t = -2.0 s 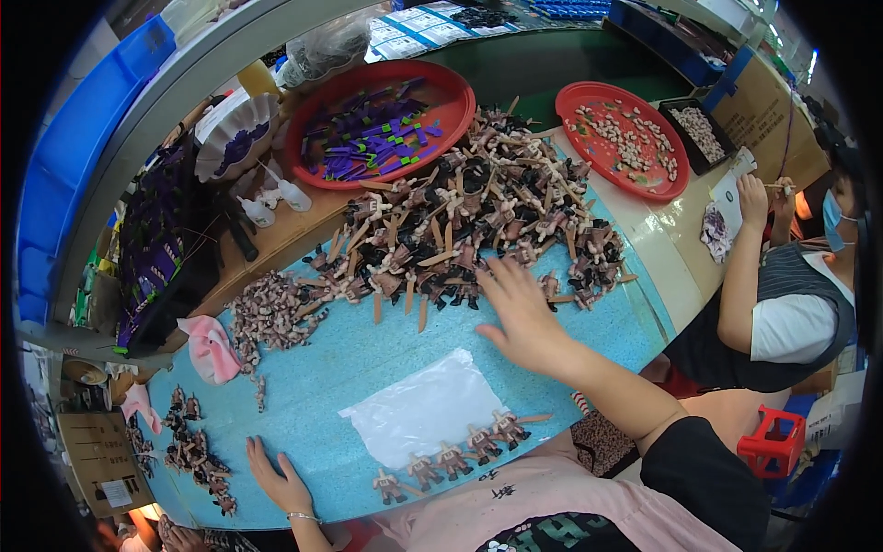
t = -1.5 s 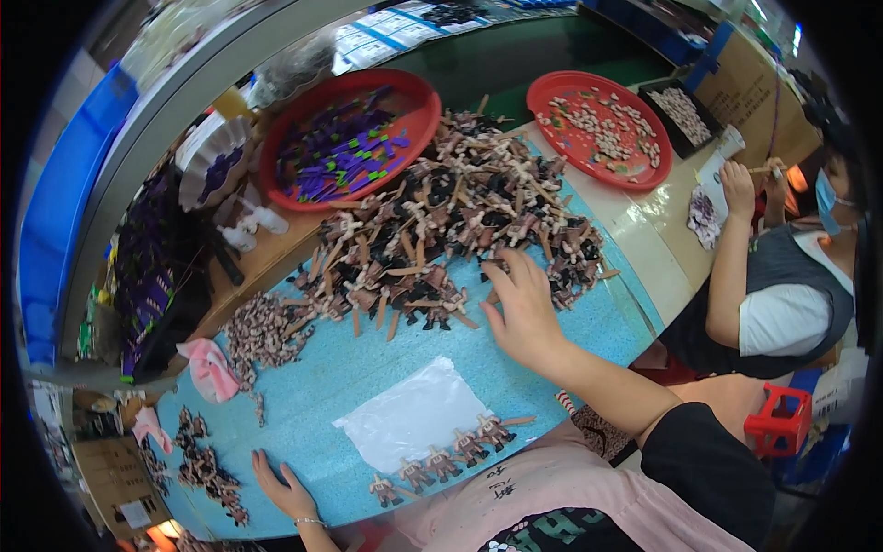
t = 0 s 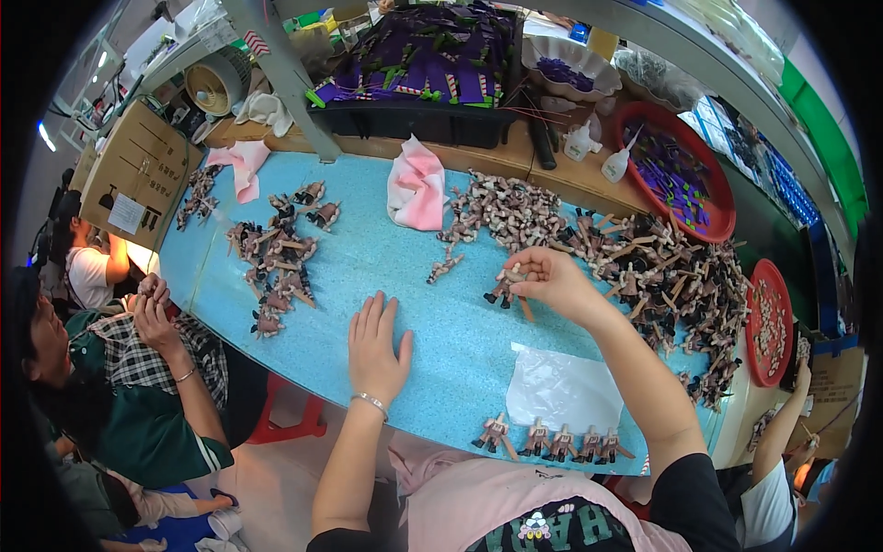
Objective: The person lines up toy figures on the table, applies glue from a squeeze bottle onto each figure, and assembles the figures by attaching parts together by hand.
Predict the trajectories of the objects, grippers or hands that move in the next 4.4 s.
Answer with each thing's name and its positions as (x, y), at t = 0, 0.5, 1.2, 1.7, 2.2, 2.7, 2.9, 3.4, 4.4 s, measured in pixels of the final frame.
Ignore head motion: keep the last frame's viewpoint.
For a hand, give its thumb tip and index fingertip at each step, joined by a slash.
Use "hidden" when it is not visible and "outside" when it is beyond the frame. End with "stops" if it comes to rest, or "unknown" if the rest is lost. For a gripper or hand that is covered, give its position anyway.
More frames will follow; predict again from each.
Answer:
brown toy figure with sword: (506, 287) (532, 286) (525, 290) stops
brown toy figure with sword: (494, 433) (494, 433) (494, 433) (494, 433) (494, 433) (493, 433) (483, 436) (449, 451) hidden
small beige toy arm piece: (443, 268) (443, 268) (443, 268) (430, 317) (582, 369) (572, 401) (578, 397) (456, 449) hidden
left hand: (406, 333)/(391, 301) (430, 316)/(411, 282) (429, 372)/(410, 333) (465, 444)/(473, 406) (481, 458)/(498, 422) (473, 452)/(494, 416) (467, 455)/(484, 417) (458, 471)/(442, 419) (446, 456)/(452, 440)
right hand: (511, 286)/(505, 263) (533, 276)/(524, 260) (524, 290)/(521, 270) (438, 316)/(442, 294) (585, 374)/(584, 361) (578, 408)/(576, 399) (579, 403)/(579, 394) (479, 455)/(468, 440) (467, 468)/(461, 453)

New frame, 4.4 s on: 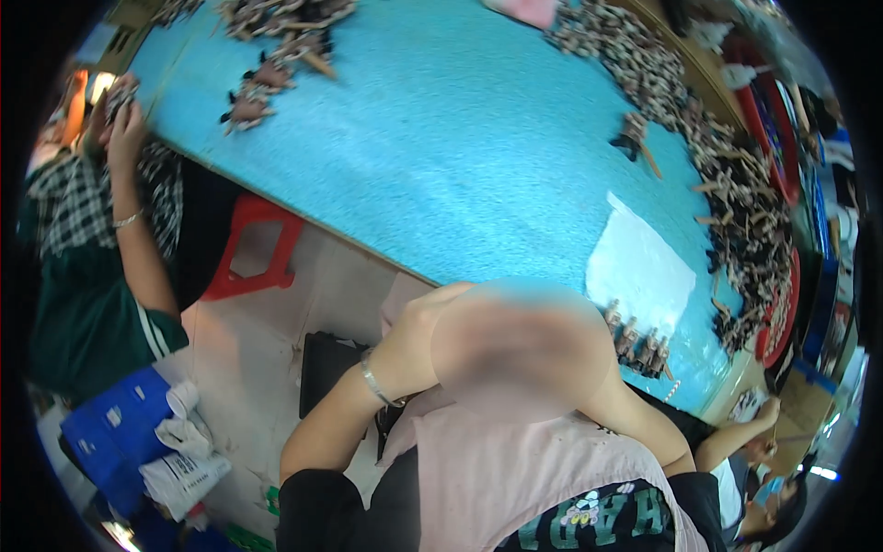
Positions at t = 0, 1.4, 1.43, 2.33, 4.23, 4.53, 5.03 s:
brown toy figure with sword: hidden (559, 337) (558, 337) (540, 334) (559, 316) (474, 200) (441, 110)
small beige toy arm piece: hidden (591, 350) (590, 350) (598, 328) (605, 326) hidden hidden
left hand: (493, 331)/(509, 307) (556, 333)/(560, 322) (557, 334)/(559, 322) (553, 381)/(553, 316) (559, 333)/(587, 289) (484, 192)/(487, 152) (550, 282)/(582, 242)
right hand: (516, 351)/(515, 328) (576, 335)/(565, 348) (575, 335)/(564, 346) (549, 349)/(560, 279) (602, 307)/(559, 297) (585, 309)/(538, 299) (684, 251)/(672, 243)

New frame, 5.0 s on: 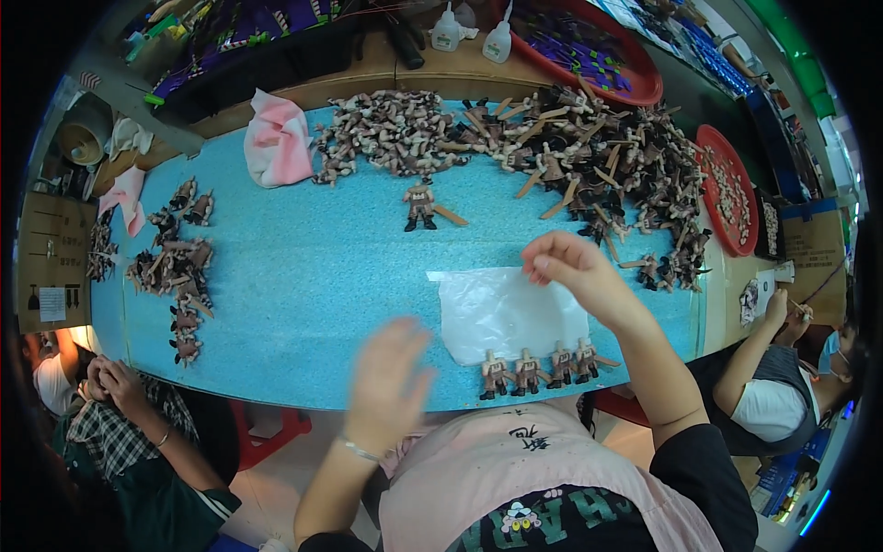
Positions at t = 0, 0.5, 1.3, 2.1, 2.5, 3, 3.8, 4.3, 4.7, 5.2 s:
brown toy figure with sword: (280, 302) (236, 256) stops
brown toy figure with sword: (493, 374) (476, 382) (462, 376) (460, 377) (431, 399) (422, 409) (437, 395) (439, 380) (449, 402) (441, 390)
small beige toy arm piece: hidden (451, 161) (464, 190) (526, 318) (470, 365) (427, 401) (436, 379) (443, 363) (441, 378) (438, 400)
left hand: (419, 372)/(420, 333) (473, 402)/(480, 360) (452, 405)/(454, 364) (449, 403)/(450, 361) (439, 423)/(415, 370) (436, 421)/(407, 372) (435, 386)/(436, 372) (430, 391)/(423, 374) (456, 393)/(451, 384) (458, 391)/(436, 355)
right hand: (535, 264)/(523, 262) (466, 171)/(458, 160) (472, 196)/(470, 182) (535, 324)/(528, 314) (482, 368)/(462, 360) (450, 415)/(435, 398) (463, 384)/(447, 370) (475, 350)/(465, 360) (465, 375)/(478, 382) (465, 401)/(464, 366)

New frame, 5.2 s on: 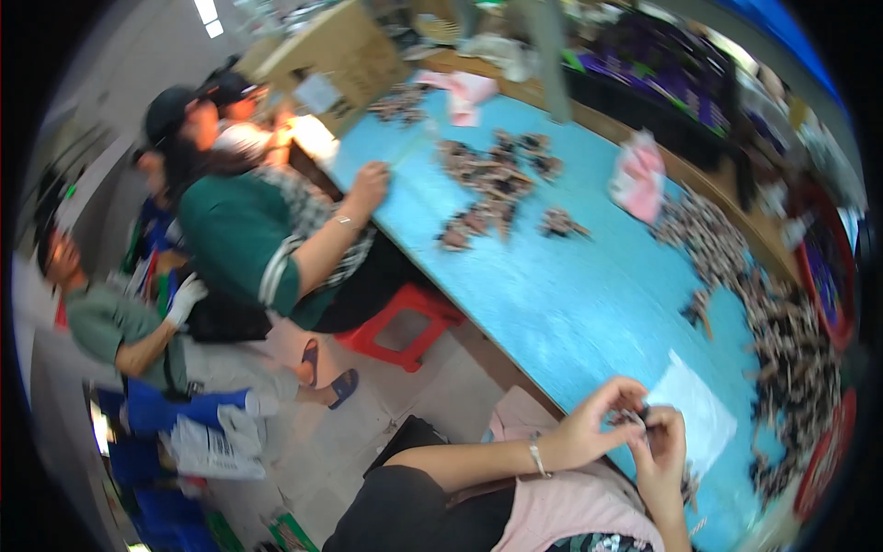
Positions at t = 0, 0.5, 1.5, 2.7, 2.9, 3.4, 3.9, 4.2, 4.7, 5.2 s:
brown toy figure with sword: (665, 454) (665, 454) (665, 454) (638, 425) (639, 425) (635, 429) (628, 435) (626, 437) (622, 440) (638, 421)
small beige toy arm piece: hidden hidden hidden (715, 370) (692, 417) (688, 421) (615, 449) (613, 448) (609, 447) (619, 414)
left hand: (631, 430)/(638, 396) (618, 463)/(632, 428) (552, 249)/(557, 224) (603, 441)/(637, 410) (602, 440)/(638, 407) (600, 445)/(633, 409) (601, 457)/(628, 412) (603, 458)/(625, 418) (603, 440)/(615, 429) (603, 422)/(611, 407)
right hand: (620, 443)/(643, 418) (619, 446)/(634, 405) (695, 269)/(710, 266) (715, 377)/(720, 361) (691, 422)/(696, 409) (682, 428)/(681, 417) (617, 461)/(621, 441) (614, 459)/(619, 440) (612, 458)/(620, 444) (645, 439)/(652, 427)

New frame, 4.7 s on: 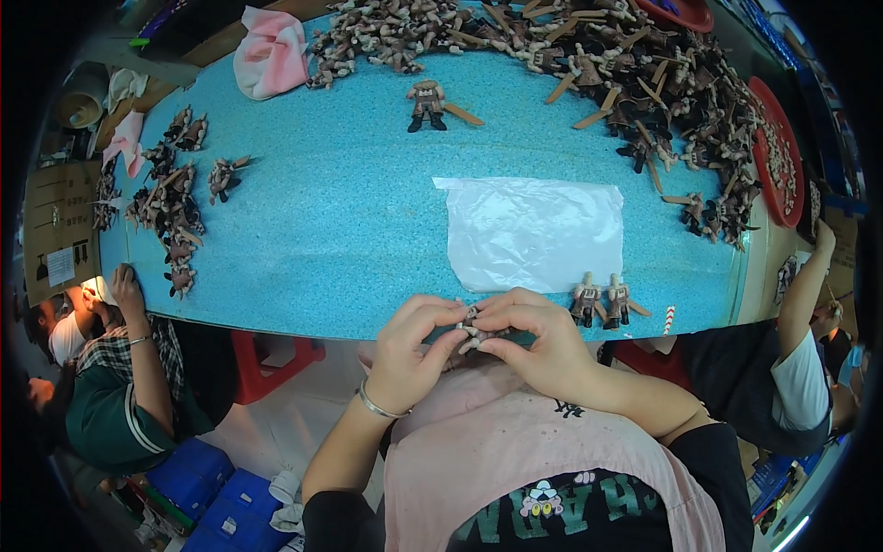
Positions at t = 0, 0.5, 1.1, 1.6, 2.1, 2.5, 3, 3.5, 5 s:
brown toy figure with sword: (470, 328) (456, 309) (472, 353) (465, 329) (461, 341) (458, 337) (352, 264) (210, 233) hidden
brown toy figure with sword: (586, 299) (586, 299) (586, 299) (586, 299) (586, 299) (586, 299) (586, 299) (586, 299) (572, 317)
small beige toy arm piece: (472, 337) (439, 307) (462, 375) (464, 334) (462, 351) (461, 346) hidden hidden hidden
left hand: (459, 332)/(461, 313) (430, 326)/(423, 305) (462, 333)/(467, 332) (465, 343)/(440, 306) (475, 380)/(473, 325) (479, 372)/(472, 323) (377, 295)/(362, 261) (216, 235)/(213, 223) (553, 336)/(574, 295)
right hand: (485, 346)/(480, 326) (496, 313)/(497, 290) (493, 348)/(495, 372) (474, 351)/(481, 329) (476, 354)/(455, 313) (474, 350)/(461, 317) (436, 186)/(411, 163) (426, 54)/(410, 46) (552, 251)/(545, 235)

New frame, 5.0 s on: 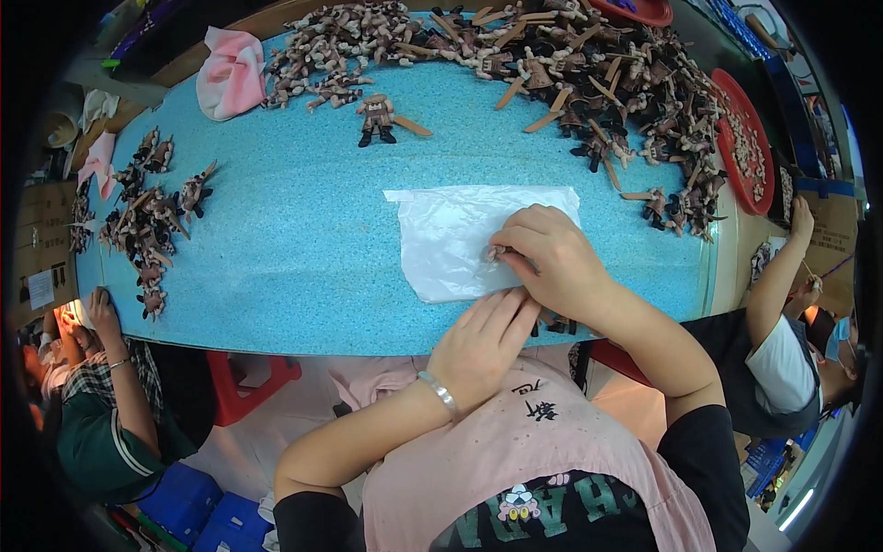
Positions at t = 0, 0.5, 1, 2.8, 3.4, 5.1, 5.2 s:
brown toy figure with sword: (531, 322) (421, 335) (418, 337) (417, 363) (402, 353) (338, 283) (232, 239)
small beige toy arm piece: (495, 251) (474, 305) (429, 351) (425, 388) (406, 368) hidden hidden
left hand: (516, 342)/(534, 299) (429, 364)/(408, 304) (432, 366)/(410, 305) (417, 365)/(408, 339) (418, 394)/(419, 337) (325, 312)/(336, 268) (244, 252)/(228, 229)
right hand: (509, 256)/(500, 241) (489, 309)/(464, 294) (446, 357)/(428, 335) (433, 357)/(454, 369) (424, 374)/(406, 312) (419, 293)/(398, 241) (434, 211)/(419, 178)

